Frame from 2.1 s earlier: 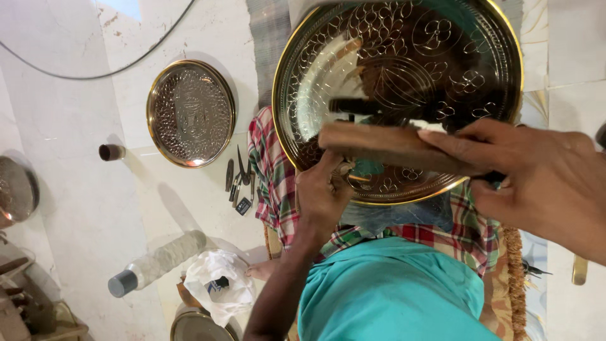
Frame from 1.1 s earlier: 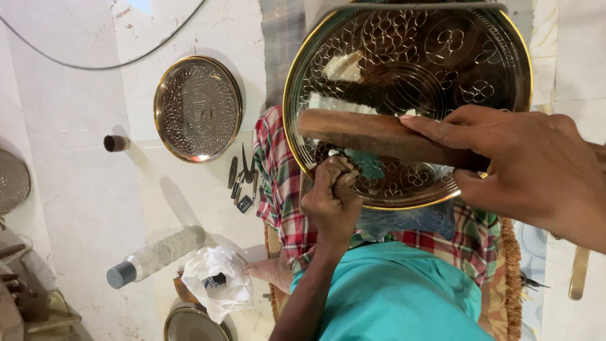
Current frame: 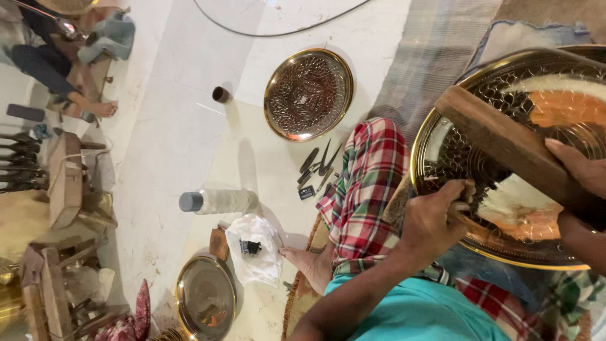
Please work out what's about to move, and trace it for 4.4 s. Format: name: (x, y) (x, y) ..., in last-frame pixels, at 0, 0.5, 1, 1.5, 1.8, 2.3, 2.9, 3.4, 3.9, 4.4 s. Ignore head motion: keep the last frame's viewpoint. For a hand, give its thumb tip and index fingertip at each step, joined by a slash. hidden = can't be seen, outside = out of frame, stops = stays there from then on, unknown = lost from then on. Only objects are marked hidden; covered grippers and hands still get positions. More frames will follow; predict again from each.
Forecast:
wooden mallet stick: (549, 170) (568, 215) (569, 280) (511, 331) (525, 313) (551, 240) (549, 219) (537, 240) (511, 329) (502, 337)
small metal engraving chisel: (466, 196) (459, 199) (469, 214) (481, 209) (437, 193) (435, 192) (440, 196) (446, 199) (481, 225) (482, 238)
left hand: (466, 217)/(469, 184) (448, 218)/(465, 189) (441, 213)/(478, 216) (469, 209)/(498, 209) (435, 202)/(442, 186) (427, 211)/(440, 184) (429, 213)/(433, 200) (446, 203)/(452, 194) (456, 222)/(495, 224) (461, 237)/(495, 242)
right hand: (570, 215)/(538, 154) (573, 257)/(567, 182) (539, 309)/(575, 261) outside/(539, 318) (498, 322)/(550, 297) (550, 276)/(567, 207) (537, 239)/(490, 172) (506, 256)/(554, 205) outside/(535, 324) outside/(528, 334)

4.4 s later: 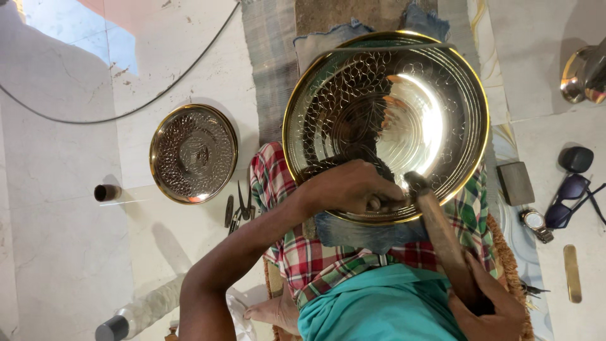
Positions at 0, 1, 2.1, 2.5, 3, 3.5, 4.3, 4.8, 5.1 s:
wooden mallet stick: (458, 270) (447, 228) (434, 175) (465, 198) (465, 264) (457, 282) (471, 276) (458, 247) (445, 223)
small metal engraving chisel: (396, 202) (349, 186) (358, 186) (372, 189) (387, 201) (398, 203) (393, 208) (376, 193) (351, 192)
left hand: (382, 210)/(405, 201) (350, 198)/(354, 186) (348, 196)/(358, 191) (358, 203)/(371, 192) (380, 210)/(401, 202) (384, 210)/(395, 208) (381, 208)/(405, 209) (357, 199)/(382, 184) (348, 201)/(349, 190)
right hand: (453, 294)/(472, 255) (444, 257)/(454, 208) (451, 207)/(419, 154) (460, 230)/(454, 195) (454, 280)/(472, 240) (450, 302)/(469, 263) (451, 293)/(470, 259) (450, 269)/(466, 227) (449, 249)/(449, 199)

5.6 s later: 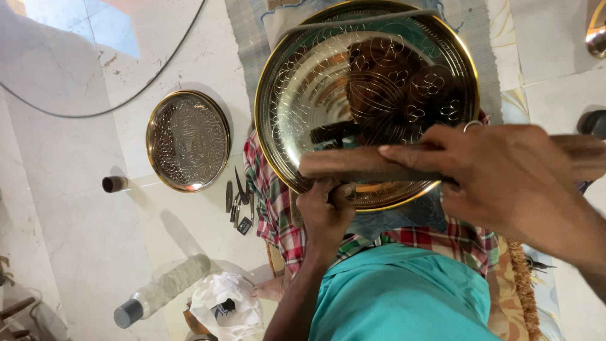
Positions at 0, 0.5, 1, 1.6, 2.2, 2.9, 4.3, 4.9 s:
wooden mallet stick: (454, 161) (434, 155) (477, 183) (476, 248) (456, 251) (483, 229) (419, 153) (420, 153)
small metal engraving chisel: (338, 188) (351, 173) (375, 173) (387, 184) (396, 178) (389, 177) (343, 178) (345, 183)
left hand: (340, 184)/(342, 176) (346, 183)/(352, 176) (361, 189)/(376, 173) (371, 192)/(399, 183) (371, 179)/(401, 176) (375, 186)/(397, 171) (346, 181)/(344, 176) (349, 181)/(350, 182)
right hand: (443, 182)/(391, 141) (441, 182)/(413, 126) (466, 214)/(464, 172) (454, 270)/(475, 229) (447, 273)/(469, 234) (460, 249)/(478, 207) (425, 179)/(384, 128) (410, 181)/(345, 136)

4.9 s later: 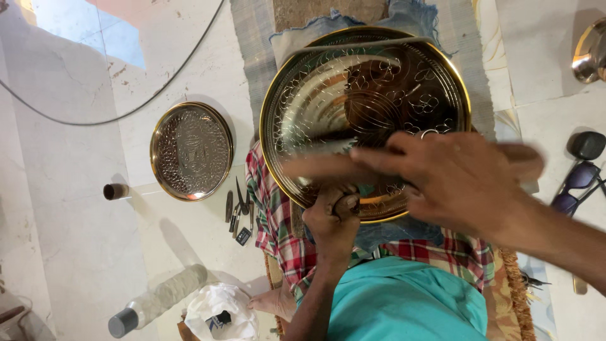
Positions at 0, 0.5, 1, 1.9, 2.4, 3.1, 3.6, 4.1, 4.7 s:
wooden mallet stick: (417, 168) (435, 177) (464, 202) (460, 258) (470, 265) (459, 194) (433, 175) (437, 156) (433, 163)
small metal engraving chisel: (344, 196) (355, 193) (377, 187) (387, 188) (393, 196) (364, 185) (347, 185) (346, 186) (363, 181)
left hand: (349, 194)/(349, 195) (358, 204)/(367, 189) (363, 202)/(375, 191) (371, 193)/(400, 180) (373, 191)/(407, 192) (358, 200)/(369, 178) (350, 191)/(350, 182) (351, 194)/(353, 186) (362, 200)/(366, 181)
right hand: (407, 195)/(345, 150) (441, 198)/(414, 146) (464, 230)/(456, 178) (448, 274)/(471, 235) (453, 273)/(483, 242) (465, 210)/(451, 153) (446, 197)/(410, 144) (448, 186)/(386, 148) (447, 195)/(412, 145)

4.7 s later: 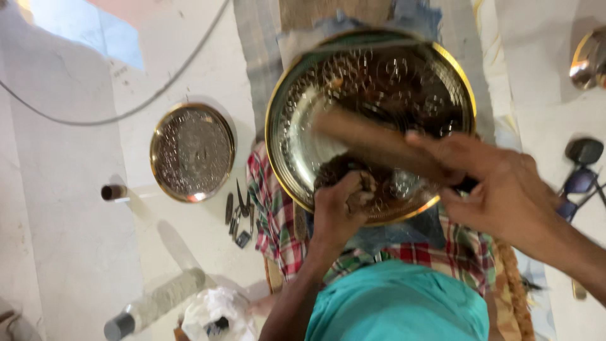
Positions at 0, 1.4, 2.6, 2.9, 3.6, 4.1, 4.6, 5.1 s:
wooden mallet stick: (436, 166) (445, 213) (470, 218) (480, 269) (458, 276) (467, 285) (463, 269) (464, 260)
small metal engraving chisel: (365, 184) (361, 186) (389, 191) (397, 200) (406, 203) (403, 213) (393, 205) (377, 189)
left hand: (364, 203)/(368, 184) (358, 195)/(367, 181) (375, 200)/(395, 195) (380, 206)/(402, 198) (392, 208)/(410, 204) (390, 210)/(410, 213) (382, 208)/(409, 199) (368, 195)/(382, 188)
right hand: (449, 199)/(414, 148) (446, 237)/(449, 187) (464, 246)/(467, 195) (463, 278)/(490, 240) (449, 297)/(469, 257) (458, 299)/(484, 273) (456, 285)/(480, 248) (454, 280)/(473, 238)

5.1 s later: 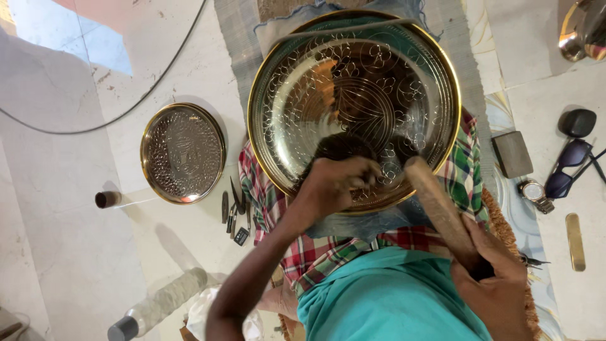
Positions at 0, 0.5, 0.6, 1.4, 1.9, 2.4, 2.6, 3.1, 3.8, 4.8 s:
wooden mallet stick: (462, 242) (435, 211) (431, 200) (456, 184) (467, 236) (452, 261) (451, 262) (471, 244) (460, 194) (422, 166)
small metal engraving chisel: (370, 176) (357, 175) (352, 172) (366, 176) (381, 182) (394, 187) (395, 190) (387, 184) (369, 177) (347, 172)
left hand: (362, 183)/(375, 176) (351, 176)/(359, 165) (345, 179)/(355, 163) (356, 183)/(373, 164) (370, 187)/(393, 179) (376, 189)/(401, 185) (377, 187)/(405, 188) (378, 189)/(399, 178) (352, 192)/(371, 166) (342, 178)/(346, 163)
right hand: (454, 261)/(470, 219) (434, 235)/(438, 184) (438, 223)/(433, 169) (455, 204)/(446, 153) (465, 253)/(482, 213) (443, 276)/(462, 235) (444, 279)/(463, 240) (456, 255)/(478, 220) (459, 215)/(462, 166) (437, 192)/(406, 138)

